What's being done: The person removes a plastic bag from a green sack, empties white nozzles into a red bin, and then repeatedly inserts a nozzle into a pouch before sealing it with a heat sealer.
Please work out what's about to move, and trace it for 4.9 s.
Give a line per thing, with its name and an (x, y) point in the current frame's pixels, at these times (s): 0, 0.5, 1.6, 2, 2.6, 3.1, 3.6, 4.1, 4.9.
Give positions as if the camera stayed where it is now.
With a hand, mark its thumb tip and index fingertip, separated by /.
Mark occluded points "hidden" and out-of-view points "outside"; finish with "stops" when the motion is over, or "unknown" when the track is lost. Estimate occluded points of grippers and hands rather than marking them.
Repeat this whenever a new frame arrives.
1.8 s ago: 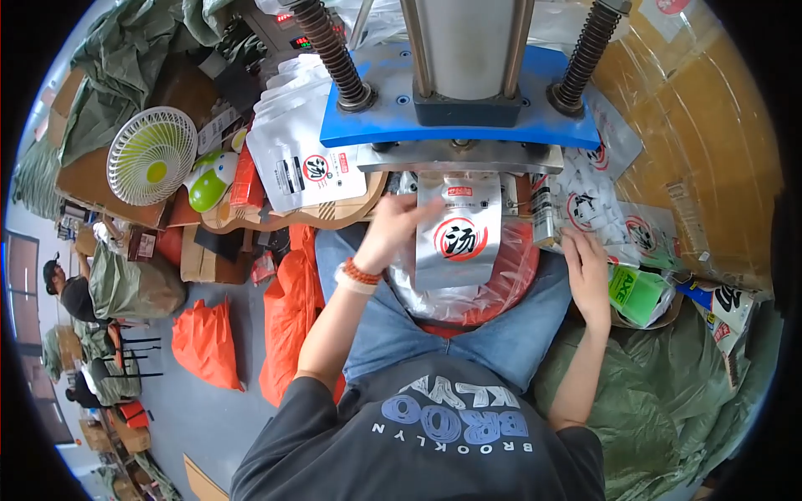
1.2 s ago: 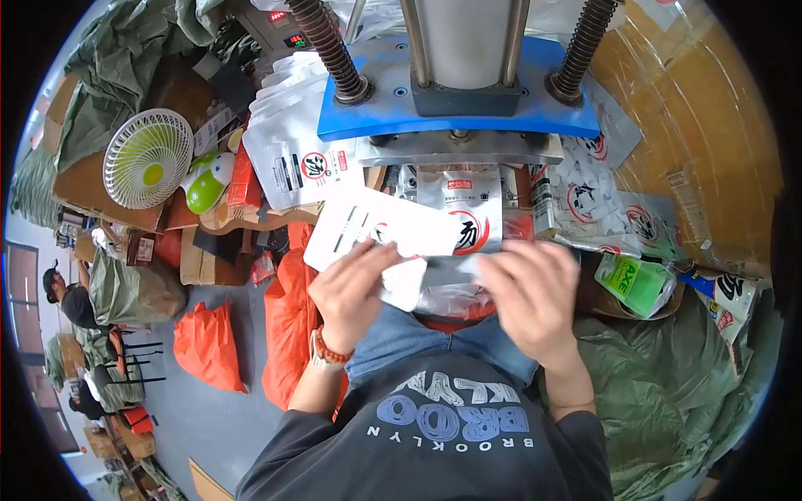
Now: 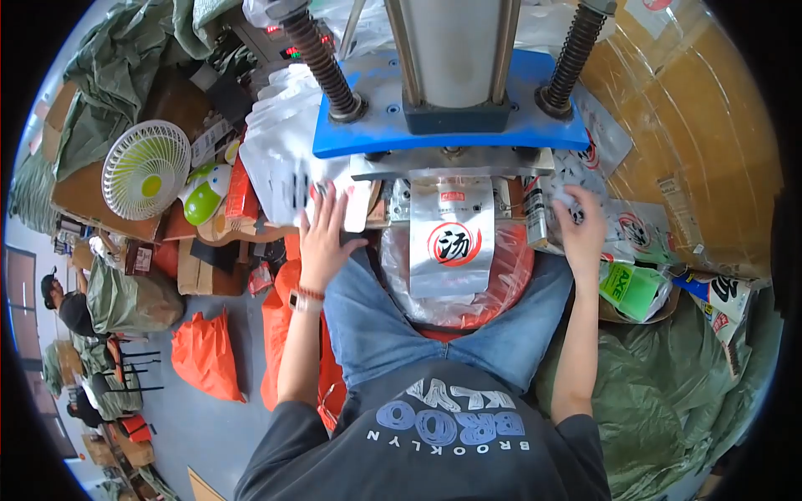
silver printed pouch: (313, 190) (402, 294) (447, 238) (447, 238) hidden hidden hidden hidden hidden
silver printed pouch: hidden (294, 182) (323, 217) (387, 314) (451, 243) (451, 242) (451, 242) hidden hidden
silver printed pouch: hidden hidden hidden (294, 180) (294, 180) (319, 223) (415, 342) (450, 240) (449, 225)
silver printed pouch: hidden hidden hidden hidden hidden hidden (295, 177) (295, 177) (387, 267)
white plastic nozzle: hidden hidden (575, 236) (452, 360) hidden hidden (452, 196) hidden hidden
white plastic nozzle: hidden hidden hidden hidden hidden (585, 222) (459, 359) hidden hidden
left hand: (352, 228)/(337, 195) (396, 316)/(411, 297) (328, 240)/(329, 223) (385, 318)/(397, 306) (439, 217)/(446, 214) (327, 239)/(330, 226) (414, 334)/(427, 320) (442, 216)/(446, 212) (381, 299)/(398, 284)
right hand: (557, 211)/(565, 194) (462, 339)/(449, 329) (563, 250)/(571, 230) (453, 355)/(454, 334) (579, 207)/(590, 189) (578, 233)/(592, 216) (464, 360)/(462, 335) (565, 233)/(569, 225) (458, 321)/(450, 300)

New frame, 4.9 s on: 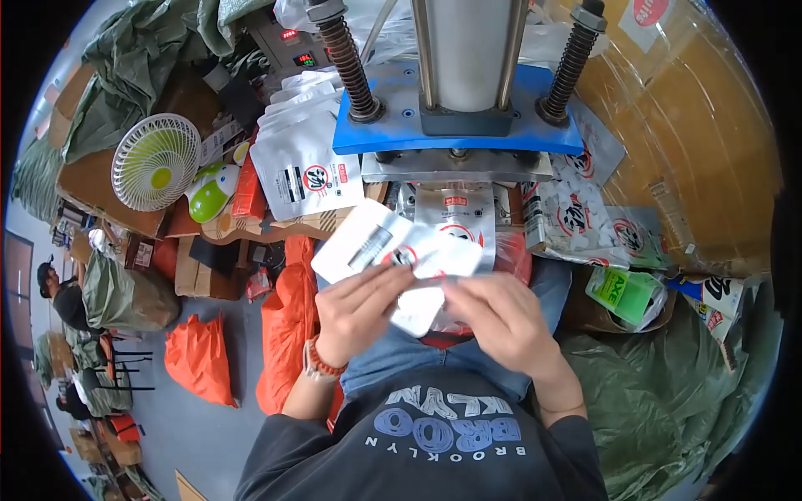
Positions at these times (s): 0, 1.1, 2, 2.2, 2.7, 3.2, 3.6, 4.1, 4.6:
silver printed pouch: (396, 259) (452, 240) hidden hidden hidden hidden hidden hidden hidden
silver printed pouch: (307, 175) (332, 216) (453, 242) (454, 240) (457, 238) hidden hidden hidden hidden
silver printed pouch: hidden hidden (309, 175) (309, 175) (336, 212) (493, 297) (459, 269) (449, 238) (446, 244)
white plastic nozzle: hidden (570, 246) (453, 185) hidden hidden hidden hidden hidden hidden
white plastic nozzle: hidden hidden hidden hidden (584, 222) (525, 308) (453, 209) hidden hidden
left hand: (388, 292)/(406, 276) (344, 240)/(340, 218) (446, 220)/(450, 220) (440, 213)/(443, 210) (336, 241)/(338, 227) (470, 309)/(479, 300) (449, 247)/(452, 245) (444, 208)/(446, 204) (429, 208)/(434, 209)
right hand: (463, 311)/(457, 288) (561, 258)/(572, 236) (580, 223)/(585, 201) (560, 214)/(561, 201) (578, 229)/(582, 214) (519, 327)/(521, 298) (579, 220)/(588, 193) (561, 209)/(565, 191) (569, 201)/(576, 182)

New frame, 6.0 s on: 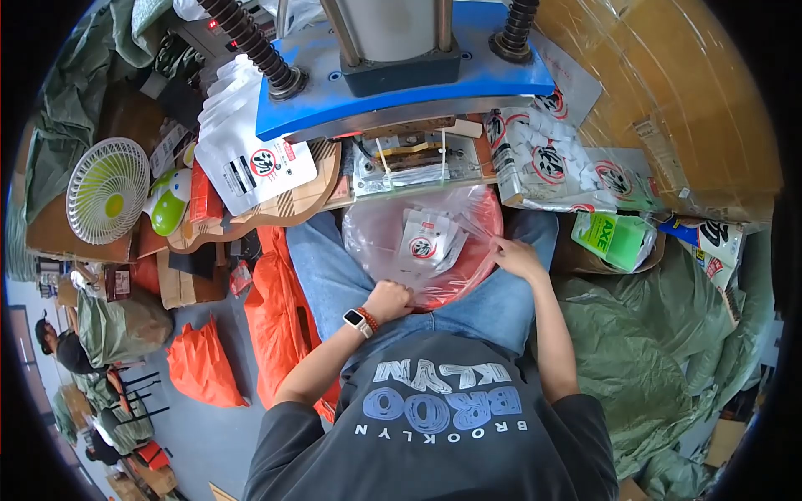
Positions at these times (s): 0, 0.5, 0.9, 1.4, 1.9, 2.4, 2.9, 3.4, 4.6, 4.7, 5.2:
silver printed pouch: (257, 163) (257, 163) (257, 163) (274, 178) (334, 250) (410, 201) (412, 200) (412, 200) hidden hidden hidden
silver printed pouch: hidden hidden hidden hidden (250, 162) (250, 162) (282, 183) (359, 281) (433, 239) (432, 240) (412, 211)
white plastic nozzle: hidden hidden hidden hidden hidden hidden (541, 163) (437, 316) (452, 219) (452, 220) (405, 148)
clear plastic bag: (420, 250) (426, 243) (422, 246) (422, 278) stops
left hand: (415, 307)/(408, 295) (415, 298)/(408, 286) (412, 307)/(410, 293) (319, 219)/(288, 178) (334, 282)/(347, 260) (403, 196)/(412, 195) (310, 215)/(291, 184) (369, 294)/(380, 272) (436, 259)/(440, 253) (437, 261)/(442, 255) (407, 203)/(415, 199)
right hand: (494, 254)/(496, 244) (485, 293)/(480, 290) (511, 226)/(507, 210) (443, 290)/(437, 276) (416, 286)/(405, 265) (552, 162)/(560, 136) (541, 173)/(544, 157) (431, 315)/(429, 282) (456, 225)/(451, 201) (458, 225)/(452, 202) (559, 173)/(555, 158)

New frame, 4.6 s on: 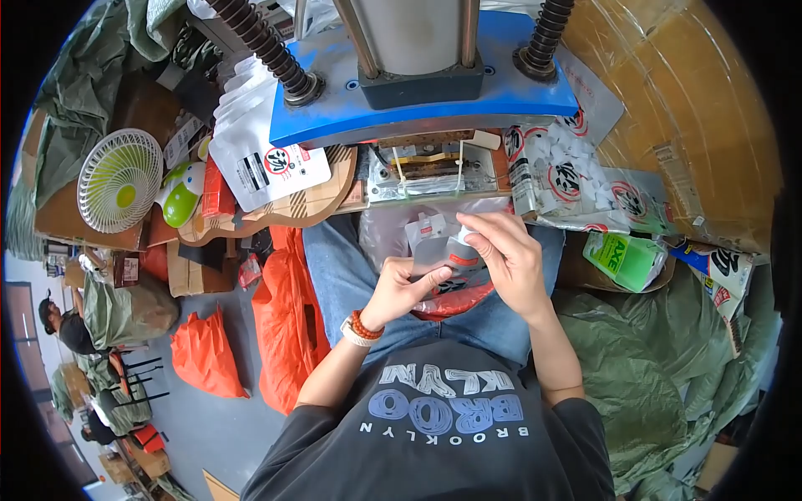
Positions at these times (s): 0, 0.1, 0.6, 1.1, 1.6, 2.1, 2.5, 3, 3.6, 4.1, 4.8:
silver printed pouch: (445, 261) (444, 262) (425, 230) (420, 211) (420, 211) hidden hidden hidden hidden hidden hidden
silver printed pouch: (269, 162) (269, 162) (269, 162) (268, 163) (365, 269) (437, 255) (410, 258) (424, 214) (427, 230) (427, 230) hidden
silver printed pouch: hidden hidden hidden hidden (265, 161) (265, 161) (265, 161) (265, 161) (297, 206) (404, 318) (439, 256)
white plastic nozzle: (465, 235) (465, 237) (422, 158) hidden hidden hidden hidden hidden hidden hidden hidden
white plastic nozzle: hidden hidden hidden (559, 211) (531, 234) (485, 268) hidden hidden hidden (430, 214) hidden
white plastic nozzle: hidden hidden hidden hidden hidden hidden hidden hidden (582, 154) (446, 334) (470, 234)
left hand: (447, 273)/(450, 266) (448, 275)/(452, 268) (421, 214)/(430, 210) (332, 197)/(296, 158) (364, 300)/(384, 284) (430, 270)/(444, 253) (414, 282)/(430, 260) (417, 186)/(423, 185) (308, 230)/(306, 211) (407, 301)/(414, 285) (427, 264)/(431, 257)
right hand: (469, 241)/(465, 217) (471, 242)/(467, 218) (575, 195)/(572, 178) (553, 219)/(557, 201) (444, 335)/(442, 328) (487, 278)/(488, 259) (479, 288)/(476, 267) (550, 164)/(548, 138) (575, 176)/(574, 168) (455, 338)/(449, 302) (482, 268)/(480, 221)

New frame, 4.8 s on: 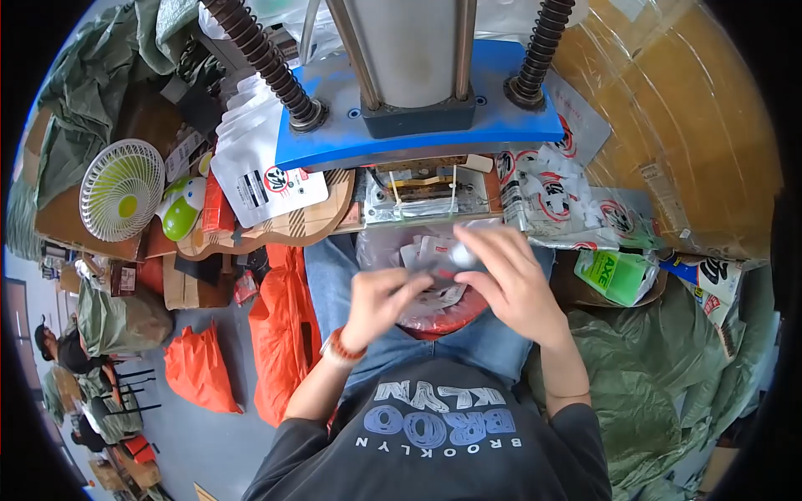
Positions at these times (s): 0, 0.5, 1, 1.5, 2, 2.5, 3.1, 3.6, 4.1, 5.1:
silver printed pouch: (432, 276) (420, 237) (416, 242) hidden hidden hidden hidden hidden hidden hidden
silver printed pouch: (268, 179) (268, 179) (311, 234) (425, 274) (422, 242) (422, 242) hidden hidden hidden hidden
silver printed pouch: hidden hidden (263, 180) (263, 180) (263, 180) (326, 252) (419, 264) (415, 247) (415, 247) hidden
silver printed pouch: hidden hidden hidden hidden hidden (262, 182) (262, 182) (265, 178) (344, 266) (424, 240)
white plastic nozzle: hidden hidden (537, 270) (438, 235) hidden hidden hidden hidden hidden hidden
white plastic nozzle: hidden hidden hidden hidden hidden (452, 296) (422, 184) hidden hidden hidden
left hand: (421, 284)/(425, 276) (398, 209)/(400, 207) (307, 258)/(308, 243) (414, 277)/(416, 274) (359, 201)/(334, 185) (321, 280)/(331, 261) (417, 238)/(423, 236) (330, 211)/(293, 174) (343, 299)/(358, 282) (327, 216)/(291, 182)
right hand: (473, 286)/(471, 243) (532, 230)/(535, 221) (510, 275)/(526, 249) (447, 292)/(462, 233) (529, 194)/(530, 175) (452, 305)/(463, 287) (537, 240)/(552, 207) (535, 201)/(544, 188) (428, 315)/(425, 296) (535, 240)/(539, 221)

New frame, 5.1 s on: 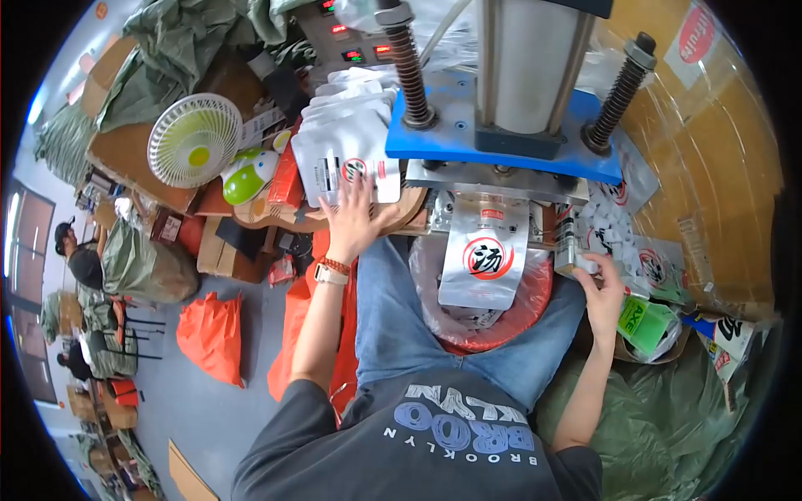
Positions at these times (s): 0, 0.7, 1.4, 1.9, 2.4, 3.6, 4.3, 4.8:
silver printed pouch: (346, 167) (455, 318) (491, 254) (491, 254) hidden hidden hidden hidden
silver printed pouch: hidden (350, 167) (350, 167) (405, 253) (489, 289) (496, 249) hidden hidden
silver printed pouch: hidden hidden hidden (360, 171) (360, 171) (464, 321) (488, 254) (488, 254)
silver printed pouch: hidden hidden hidden hidden hidden (347, 164) (347, 164) (352, 234)
white plastic nozzle: (585, 264) (497, 365) hidden hidden hidden hidden hidden hidden
white plastic nozzle: hidden hidden (583, 266) (531, 312) (505, 235) hidden hidden hidden
left hand: (398, 215)/(372, 176) (438, 329)/(453, 320) (433, 204)/(421, 192) (390, 277)/(405, 259) (480, 279)/(482, 277) (448, 333)/(466, 319) (429, 204)/(418, 183) (368, 251)/(364, 239)
right hand: (579, 274)/(585, 257) (486, 372)/(491, 345) (578, 274)/(587, 262) (528, 316)/(536, 305) (541, 282)/(575, 237) (484, 379)/(509, 351) (587, 244)/(589, 226) (583, 272)/(594, 246)

